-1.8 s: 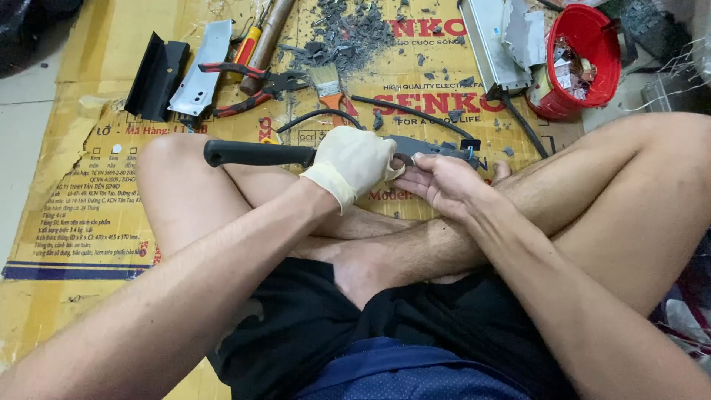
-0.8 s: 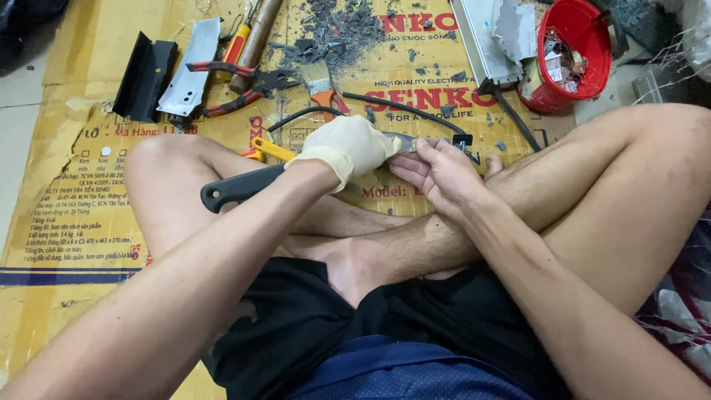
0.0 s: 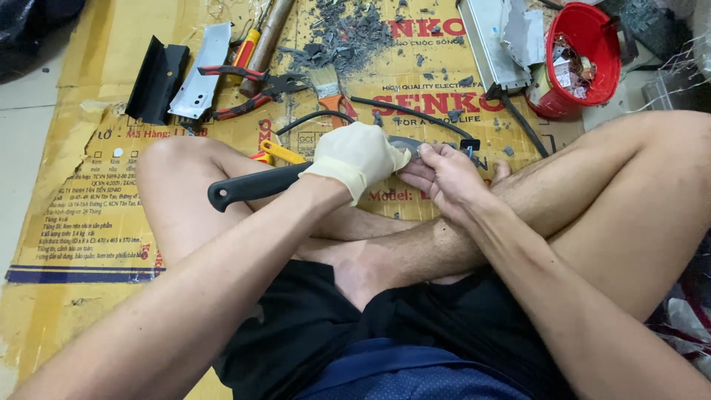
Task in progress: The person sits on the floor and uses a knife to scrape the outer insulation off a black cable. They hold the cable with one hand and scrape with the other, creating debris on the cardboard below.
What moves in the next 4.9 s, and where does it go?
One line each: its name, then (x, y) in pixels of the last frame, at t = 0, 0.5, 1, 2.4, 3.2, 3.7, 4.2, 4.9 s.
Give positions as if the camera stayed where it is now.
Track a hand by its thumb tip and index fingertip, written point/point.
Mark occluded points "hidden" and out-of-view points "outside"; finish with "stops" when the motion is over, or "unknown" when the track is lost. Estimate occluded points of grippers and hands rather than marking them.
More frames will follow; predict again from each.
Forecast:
large knife with black handle: (311, 170) (316, 161) (316, 173) (413, 147) (318, 167) (308, 182) (328, 170) (337, 178)
left hand: (398, 152)/(377, 154) (393, 157)/(380, 156) (392, 167)/(372, 180) (409, 151)/(392, 174) (405, 157)/(387, 152) (421, 147)/(397, 167) (411, 159)/(392, 158) (404, 156)/(399, 162)
right hand: (426, 142)/(425, 148) (425, 142)/(423, 150) (430, 138)/(420, 146) (438, 134)/(435, 143) (435, 136)/(432, 146) (439, 134)/(437, 144) stops

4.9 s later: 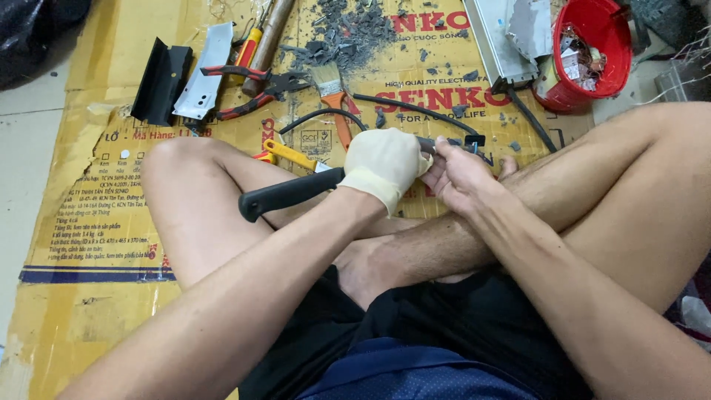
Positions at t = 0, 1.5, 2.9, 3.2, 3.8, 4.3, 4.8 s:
large knife with black handle: (339, 176) (332, 174) (336, 153) (333, 150) (243, 130) (249, 128) (249, 128)
small orange-handled screwdriver: hidden hidden hidden hidden (365, 174) (363, 176) (348, 147)
small scrap component: (432, 149) (431, 147) (434, 149) (435, 147) (412, 148) (435, 139) hidden
left hand: (406, 152)/(401, 159) (417, 159)/(395, 154) (413, 154)/(398, 151) (411, 158)/(395, 150) (302, 122)/(295, 114) (356, 181)/(349, 176) (362, 154)/(357, 147)
right hand: (444, 134)/(440, 143) (443, 134)/(426, 137) (444, 137)/(425, 145) (444, 131)/(425, 144) (421, 140)/(415, 141) (439, 134)/(440, 141) (484, 90)/(495, 80)

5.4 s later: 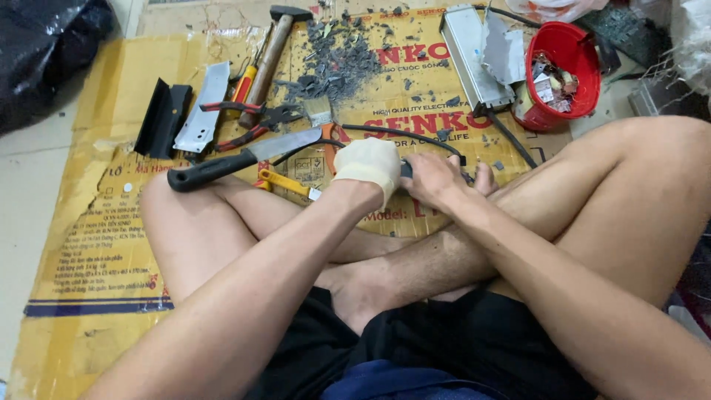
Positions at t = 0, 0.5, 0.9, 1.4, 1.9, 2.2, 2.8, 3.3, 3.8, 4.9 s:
small orange-handled screwdriver: (356, 178) (368, 183) (378, 187) (367, 183) (374, 190) (370, 193) (370, 195) (359, 190) hidden (348, 172)
dark grey potted module with black cables: (411, 170) (414, 172) (401, 175) (397, 178) (406, 181) (406, 181) (406, 181) (408, 183) (405, 183) (403, 181)
grey chunk of potting compound: hidden hidden hidden hidden (393, 146) (416, 128) (427, 55) (431, 33) (436, 7) (436, 7)
left hand: (387, 170)/(384, 169) (403, 185)/(402, 184) (383, 188)/(382, 182) (369, 183)/(370, 174) (381, 189)/(384, 182) (376, 194)/(376, 184) (374, 199)/(375, 194) (368, 194)/(369, 189) (374, 188)/(374, 189) (350, 178)/(356, 179)
right hand: (401, 181)/(407, 168) (422, 187)/(420, 175) (394, 180)/(403, 165) (391, 159)/(391, 157) (396, 144)/(403, 158) (406, 130)/(416, 131) (429, 57)/(413, 57) (398, 198)/(405, 169) (391, 198)/(402, 174) (388, 193)/(402, 169)

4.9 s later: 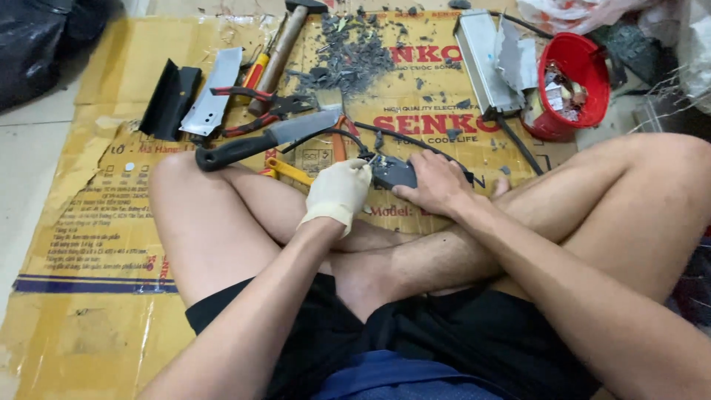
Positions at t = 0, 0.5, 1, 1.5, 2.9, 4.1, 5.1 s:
small orange-handled screwdriver: (362, 162) (368, 175) (374, 187) (375, 183) hidden hidden hidden
left hand: (363, 169)/(368, 170) (377, 171)/(375, 172) (380, 201)/(381, 205) (376, 199)/(377, 195) (367, 170)/(368, 176) (385, 183)/(389, 189) (397, 177)/(395, 177)

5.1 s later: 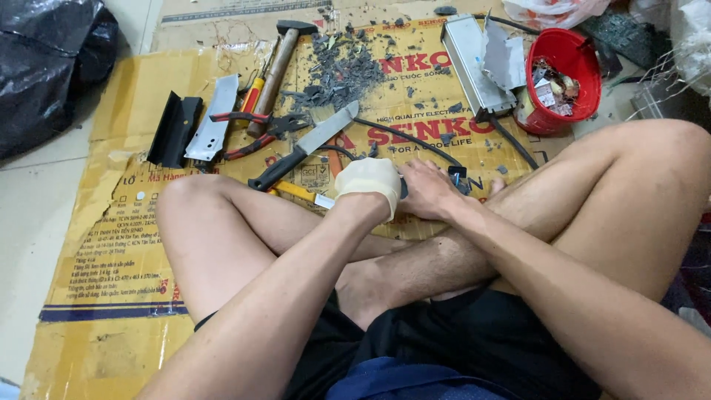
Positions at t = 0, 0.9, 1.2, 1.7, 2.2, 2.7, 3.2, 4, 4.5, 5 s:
left hand: (389, 186)/(388, 186) (372, 205)/(382, 204) (373, 200)/(381, 200) (372, 203)/(373, 209) (398, 193)/(397, 196) (381, 206)/(385, 211) (374, 203)/(379, 210) (391, 197)/(391, 199) (375, 191)/(380, 194) (375, 194)/(382, 194)
right hand: (393, 205)/(401, 178) (391, 188)/(394, 172) (389, 177)/(394, 176) (404, 191)/(412, 169) (409, 201)/(414, 181) (409, 204)/(416, 181) (405, 205)/(413, 178) (410, 202)/(415, 181) (398, 204)/(405, 179) (393, 195)/(394, 178)

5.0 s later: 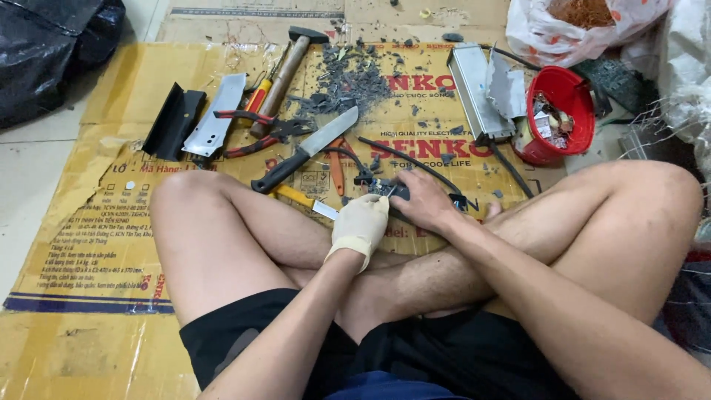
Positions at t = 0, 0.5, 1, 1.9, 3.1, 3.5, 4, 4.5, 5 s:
small orange-handled screwdriver: (387, 197) (382, 201) (384, 180) (397, 202) hidden (385, 206) (365, 196) (374, 201) (382, 206)
dark grey potted module with black cables: (413, 196) (414, 210) (419, 201) (420, 196) (408, 194) (408, 193) (401, 203) (402, 197) (407, 193)
left hand: (377, 197)/(383, 199) (383, 213)/(385, 208) (391, 189)/(379, 198) (399, 206)/(401, 202) (380, 197)/(374, 203) (383, 210)/(386, 203) (366, 195)/(373, 194) (376, 211)/(375, 216) (382, 210)/(385, 215)
right hand: (394, 201)/(395, 184) (406, 194)/(409, 188) (411, 218)/(422, 195) (412, 215)/(421, 199) (390, 212)/(401, 184) (393, 209)/(406, 183) (399, 216)/(397, 187) (390, 217)/(396, 185) (389, 208)/(401, 182)

